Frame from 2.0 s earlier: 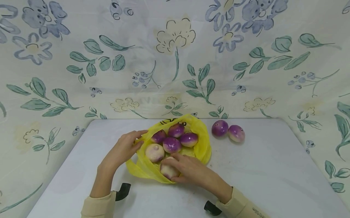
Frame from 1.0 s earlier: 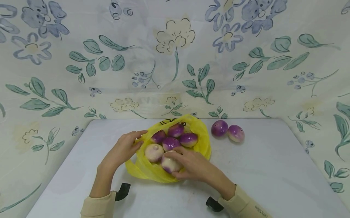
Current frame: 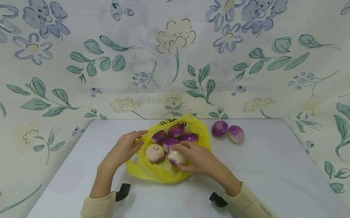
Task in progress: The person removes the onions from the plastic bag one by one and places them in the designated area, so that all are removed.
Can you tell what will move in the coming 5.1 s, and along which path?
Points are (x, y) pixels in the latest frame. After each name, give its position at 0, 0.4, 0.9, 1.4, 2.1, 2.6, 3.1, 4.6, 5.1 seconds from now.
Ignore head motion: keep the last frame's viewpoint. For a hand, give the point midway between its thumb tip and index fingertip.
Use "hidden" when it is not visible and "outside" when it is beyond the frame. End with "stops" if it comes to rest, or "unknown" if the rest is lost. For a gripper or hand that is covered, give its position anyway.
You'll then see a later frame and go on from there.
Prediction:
white onion with purple patch: (178, 156) (180, 153) (185, 148) (190, 143) (191, 143) (195, 140) (202, 134) (231, 124) (235, 124)
right hand: (166, 157) (168, 155) (173, 149) (179, 144) (179, 145) (183, 141) (190, 136) (220, 123) (223, 123)

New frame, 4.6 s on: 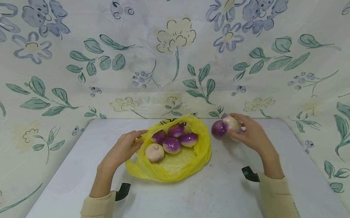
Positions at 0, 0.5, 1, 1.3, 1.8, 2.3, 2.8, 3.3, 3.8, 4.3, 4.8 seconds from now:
white onion with purple patch: (231, 124) (235, 124) (240, 123) (243, 123) (244, 123) (248, 124) (251, 127) (253, 131) (254, 135) stops
right hand: (219, 123) (223, 123) (228, 122) (231, 123) (232, 122) (235, 123) (239, 126) (240, 129) (240, 132) stops

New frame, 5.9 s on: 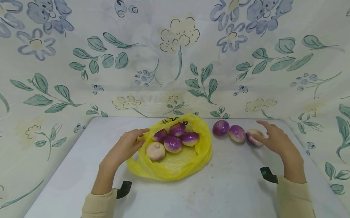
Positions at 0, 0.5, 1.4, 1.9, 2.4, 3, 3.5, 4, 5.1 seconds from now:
right hand: (244, 128) (236, 127) (230, 130) (228, 132) (226, 133) (223, 133) (220, 134) (217, 135) (213, 137)

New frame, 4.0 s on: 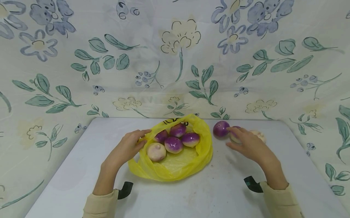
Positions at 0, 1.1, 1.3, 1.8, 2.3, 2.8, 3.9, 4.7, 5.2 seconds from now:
right hand: (217, 136) (214, 138) (214, 138) (211, 140) (206, 143) (199, 144) (178, 138) (179, 142) (179, 142)

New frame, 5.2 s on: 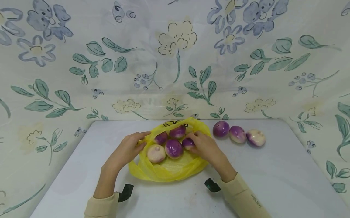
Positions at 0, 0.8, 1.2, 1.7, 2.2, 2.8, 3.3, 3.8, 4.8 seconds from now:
oval purple onion: (191, 144) (191, 144) (192, 142) (199, 137) (234, 131) (261, 129) (274, 130) (275, 136) (275, 140)
right hand: (179, 143) (179, 142) (179, 141) (188, 137) (221, 129) (249, 128) (261, 128) (261, 132) (263, 136)

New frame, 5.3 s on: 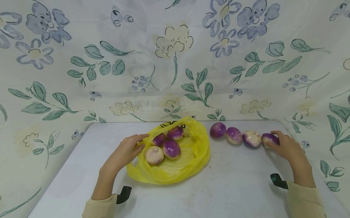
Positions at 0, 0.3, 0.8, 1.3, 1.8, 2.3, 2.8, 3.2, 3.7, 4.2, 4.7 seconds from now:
right hand: (258, 137) (258, 137) (259, 137) (258, 134) (252, 134) (243, 135) (233, 138) (227, 142) (219, 145) (216, 146) (210, 148)

